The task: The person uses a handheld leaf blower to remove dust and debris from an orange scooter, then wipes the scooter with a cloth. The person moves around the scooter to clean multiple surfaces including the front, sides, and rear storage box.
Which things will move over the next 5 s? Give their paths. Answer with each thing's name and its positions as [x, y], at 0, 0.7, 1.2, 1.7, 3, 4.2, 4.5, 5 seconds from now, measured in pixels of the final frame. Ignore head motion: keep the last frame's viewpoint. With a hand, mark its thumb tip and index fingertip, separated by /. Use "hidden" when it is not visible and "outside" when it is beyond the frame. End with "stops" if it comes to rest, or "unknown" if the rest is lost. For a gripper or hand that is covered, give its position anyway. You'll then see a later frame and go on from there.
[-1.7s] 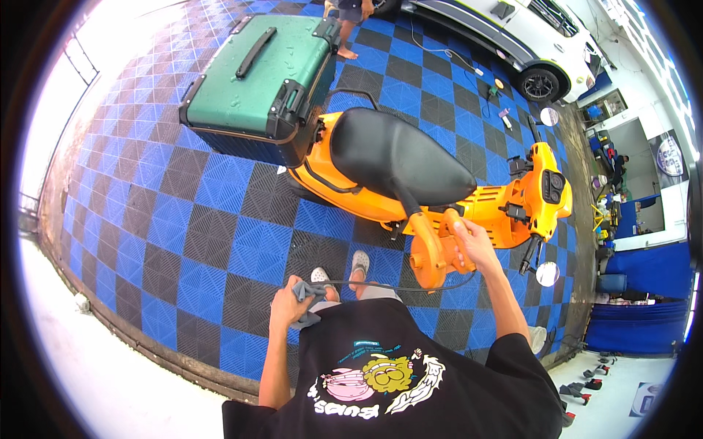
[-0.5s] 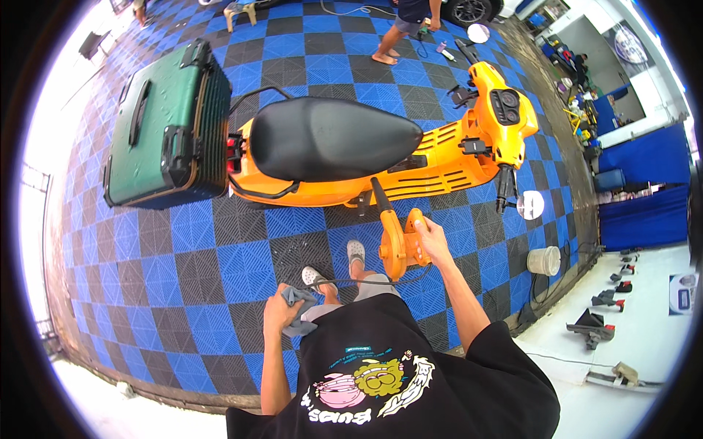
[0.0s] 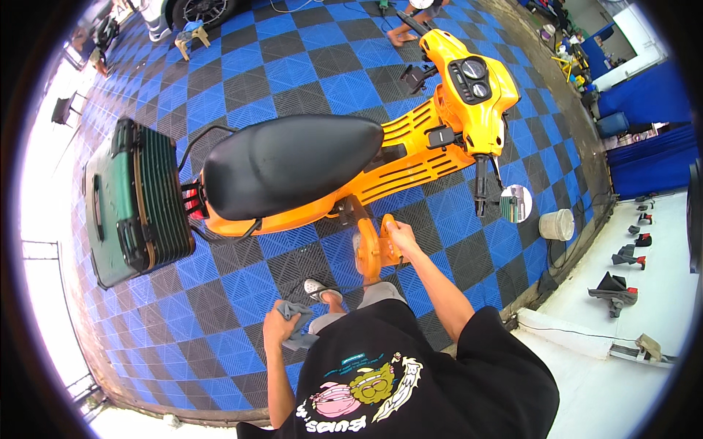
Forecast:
orange handheld leaf blower: [371, 246] [410, 223] [380, 233] [389, 236] [375, 245] [378, 245] [381, 239] [356, 246]
grey cloth: [294, 318] [334, 305] [327, 320] [333, 340] [332, 335] [346, 353] [346, 345] [343, 341]
left hand: [299, 316]/[286, 308] [341, 304]/[328, 300] [334, 318]/[321, 315] [338, 337]/[326, 335] [339, 336]/[325, 333] [351, 348]/[339, 347] [353, 342]/[341, 342] [349, 341]/[335, 340]
right hand: [388, 222]/[385, 224] [420, 204]/[421, 206] [380, 209]/[383, 216] [384, 219]/[384, 210] [365, 222]/[367, 208] [376, 228]/[384, 228] [381, 225]/[388, 224] [358, 236]/[363, 231]

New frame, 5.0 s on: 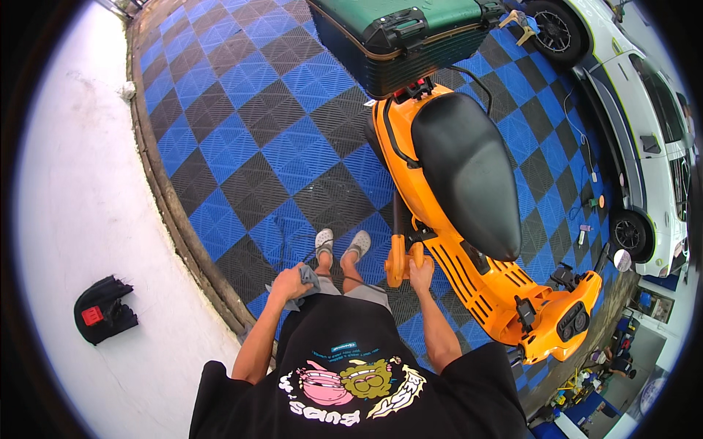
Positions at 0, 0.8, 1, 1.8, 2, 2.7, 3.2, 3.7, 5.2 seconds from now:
orange handheld leaf blower: [400, 260] [374, 209] [370, 209] [418, 298] [433, 304] [405, 258] [406, 274] [404, 278] [385, 241]
grey cloth: [306, 280] [281, 289] [278, 288] [308, 268] [314, 272] [294, 265] [296, 269] [296, 277] [279, 262]
left hand: [311, 286]/[303, 270] [286, 287]/[271, 273] [282, 288]/[268, 273] [308, 276]/[305, 258] [314, 281]/[313, 264] [295, 274]/[290, 252] [295, 275]/[290, 259] [296, 283]/[292, 266] [283, 269]/[275, 254]
right hand: [412, 260]/[416, 262] [389, 210]/[392, 215] [384, 209]/[386, 216] [434, 293]/[438, 301] [447, 300]/[454, 303] [423, 258]/[430, 263] [427, 272]/[429, 280] [425, 267]/[424, 279] [400, 228]/[404, 243]

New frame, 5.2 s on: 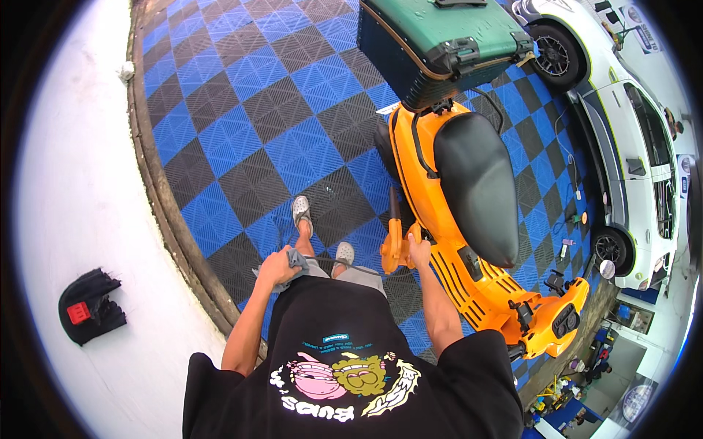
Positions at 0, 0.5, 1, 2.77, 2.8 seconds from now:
orange handheld leaf blower: [394, 246] [387, 239] [364, 235] [358, 209] [359, 210]
grey cloth: [294, 262] [273, 229] [264, 230] [255, 234] [255, 232]
left hand: [299, 270]/[290, 254] [274, 237]/[271, 219] [265, 236]/[261, 223] [261, 239]/[256, 227] [258, 236]/[253, 224]
right hand: [410, 233]/[412, 248] [395, 219]/[407, 229] [362, 220]/[371, 220] [331, 211]/[332, 210] [333, 211]/[334, 211]

